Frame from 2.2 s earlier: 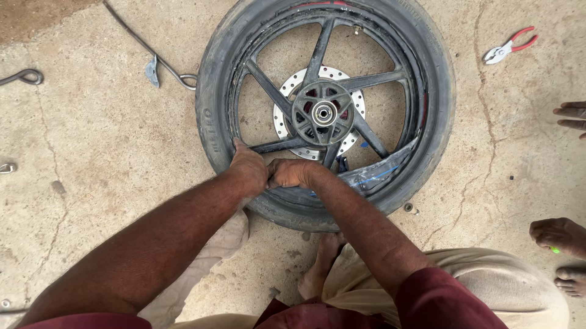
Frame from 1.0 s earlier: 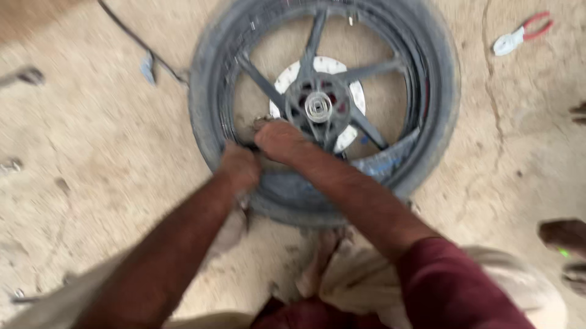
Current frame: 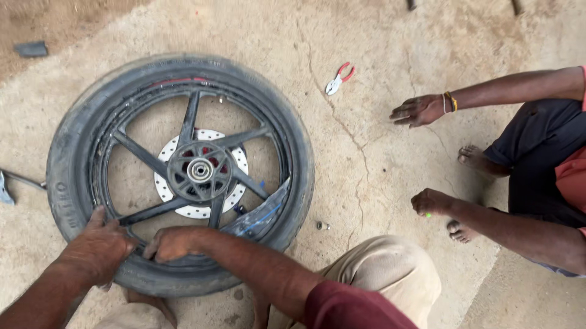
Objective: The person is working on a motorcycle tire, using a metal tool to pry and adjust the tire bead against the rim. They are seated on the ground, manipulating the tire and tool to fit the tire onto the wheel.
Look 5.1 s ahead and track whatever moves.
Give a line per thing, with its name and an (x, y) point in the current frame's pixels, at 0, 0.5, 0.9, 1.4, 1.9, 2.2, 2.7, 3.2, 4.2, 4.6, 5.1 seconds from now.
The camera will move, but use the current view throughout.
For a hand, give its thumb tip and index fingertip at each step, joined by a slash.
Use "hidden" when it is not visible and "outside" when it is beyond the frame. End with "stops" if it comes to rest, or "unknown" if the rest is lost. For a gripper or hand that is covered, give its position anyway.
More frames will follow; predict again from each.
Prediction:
motorcycle wheel with tire: (200, 170) (189, 170) (193, 163) (193, 161) (189, 160) (186, 154) (180, 145) (181, 154) (177, 150) (181, 150) (183, 143)
left hand: (108, 273)/(132, 248) (127, 294)/(131, 263) (142, 284)/(145, 264) (126, 270)/(138, 253) (131, 263)/(131, 249) (134, 253)/(129, 247) (135, 259)/(137, 247) (135, 256)/(136, 251) (137, 258)/(136, 248) (134, 258)/(134, 246) (137, 263)/(142, 243)
right hand: (165, 264)/(147, 261) (166, 261)/(164, 255) (175, 265)/(170, 261) (171, 245)/(165, 242) (159, 239)/(151, 237) (126, 210)/(84, 195) (104, 198)/(92, 197) (157, 214)/(152, 208) (160, 210)/(134, 194) (126, 196)/(81, 191) (107, 193)/(92, 193)

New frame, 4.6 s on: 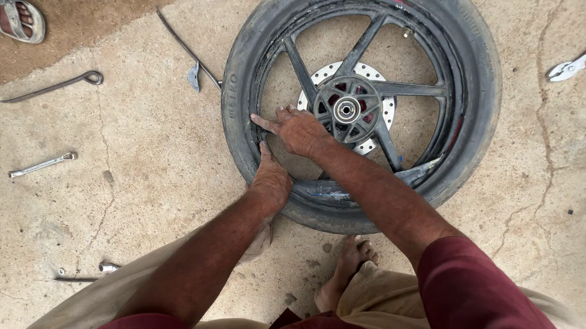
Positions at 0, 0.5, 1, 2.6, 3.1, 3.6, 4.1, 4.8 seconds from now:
motorcycle wheel with tire: (346, 110) (351, 102) (344, 108) (350, 99) (330, 108) (353, 110) (358, 104) (365, 100)
left hand: (269, 194)/(271, 182) (272, 201)/(280, 183) (281, 181)/(286, 171) unknown
right hand: (282, 135)/(252, 116) (268, 125)/(255, 119) (263, 110)/(248, 102) (345, 191)/(343, 183) (335, 190)/(333, 179) (307, 182)/(306, 169) (315, 185)/(311, 178) (333, 188)/(325, 182)

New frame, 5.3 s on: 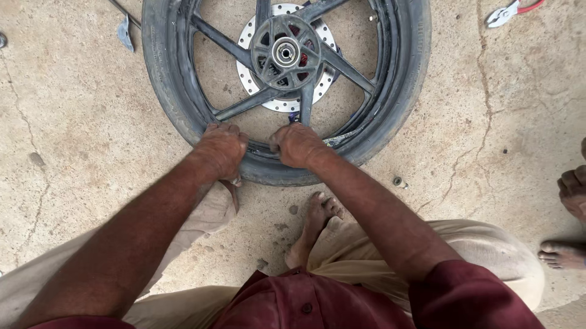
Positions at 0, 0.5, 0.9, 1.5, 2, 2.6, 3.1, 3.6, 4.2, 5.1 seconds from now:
motorcycle wheel with tire: (286, 53) (283, 63) (287, 52) (278, 52) (279, 57) (261, 52) (262, 58) (261, 54) (258, 59) (270, 58)
left hand: (237, 187)/(238, 148) (255, 187)/(269, 156) (258, 181)/(264, 148) (269, 192)/(268, 163) (307, 188)/(297, 161) (237, 182)/(242, 143) (280, 196)/(275, 161) (279, 197)/(272, 163) (295, 193)/(282, 171) (297, 189)/(287, 155)
right hand: (282, 154)/(275, 150) (286, 149)/(279, 146) (315, 154)/(304, 147) (296, 164)/(296, 160) (304, 159)/(298, 146) (309, 153)/(298, 148) (308, 154)/(296, 154) (307, 169)/(308, 162) (292, 180)/(296, 164) (348, 150)/(332, 144)

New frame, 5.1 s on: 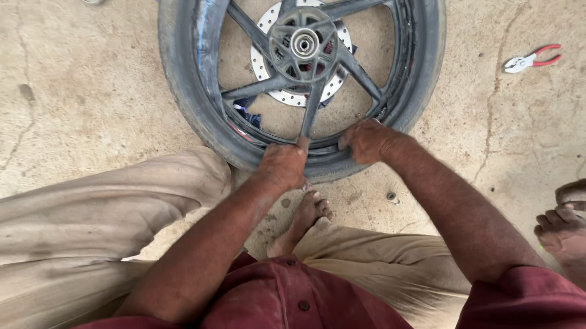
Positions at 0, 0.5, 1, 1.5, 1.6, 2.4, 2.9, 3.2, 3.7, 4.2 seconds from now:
left hand: (302, 180)/(299, 145) (307, 183)/(301, 149) (301, 182)/(296, 158) (303, 182)/(297, 157) (298, 182)/(292, 167) (298, 183)/(297, 167) (226, 162)/(245, 141) (224, 162)/(243, 135) (229, 169)/(249, 139) (249, 161)/(256, 141)
right hand: (359, 152)/(343, 143) (362, 153)/(338, 147) (338, 161)/(331, 155) (343, 156)/(320, 150) (342, 157)/(320, 148) (328, 166)/(313, 154) (288, 178)/(303, 151) (277, 148)/(279, 141) (267, 159)/(266, 147) (273, 157)/(265, 146)

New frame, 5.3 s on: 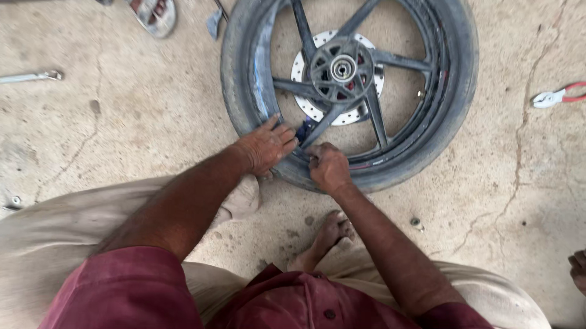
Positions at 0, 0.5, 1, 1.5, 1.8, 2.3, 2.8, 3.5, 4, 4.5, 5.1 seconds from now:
motorcycle wheel with tire: (342, 69) (345, 63) (341, 66) (353, 71) (351, 73) (353, 72) (352, 81) (352, 81) (349, 78) (352, 75) (350, 85)
left hand: (265, 179)/(295, 141) (273, 169)/(296, 142) (272, 177)/(286, 148) (319, 196)/(322, 149) (243, 149)/(282, 121) (250, 150)/(269, 132) (284, 194)/(296, 162) (244, 146)/(254, 134) (255, 152)/(262, 142) (258, 146)/(263, 136) (257, 129)/(265, 118)
right hand: (313, 159)/(308, 151) (310, 167)/(303, 151) (302, 172)/(301, 161) (331, 156)/(327, 150) (301, 155)/(297, 139) (300, 167)/(292, 150) (308, 165)/(309, 150) (289, 159)/(278, 138) (292, 116)/(276, 86) (283, 98)/(257, 74) (274, 89)/(257, 78)

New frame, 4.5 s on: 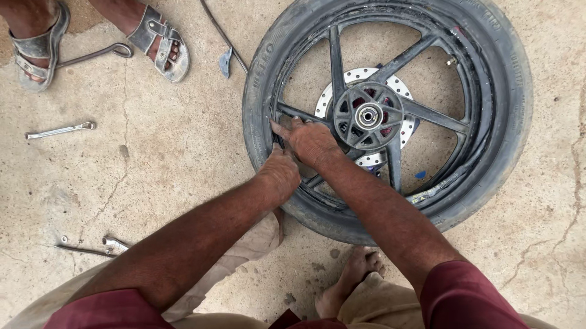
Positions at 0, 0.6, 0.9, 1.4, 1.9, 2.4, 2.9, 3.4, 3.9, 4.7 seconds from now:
motorcycle wheel with tire: (368, 115) (367, 124) (365, 114) (364, 114) (369, 110) (370, 105) (373, 104) (368, 109) (370, 100) (360, 102)
left hand: (273, 196)/(279, 184) (272, 178)/(280, 165) (271, 179)/(274, 172) (275, 178)/(274, 173) (280, 181)/(278, 178) (276, 190)/(279, 180) (275, 190)/(279, 179) (277, 188)/(281, 178) (272, 175)/(277, 168) (282, 211)/(294, 187)
right hand: (296, 144)/(269, 123) (288, 135)/(270, 126) (289, 138)/(269, 126) (285, 134)/(266, 114) (280, 126)/(272, 113) (284, 121)/(275, 92) (319, 176)/(310, 163) (318, 197)/(305, 182) (313, 189)/(303, 180) (326, 192)/(315, 189)

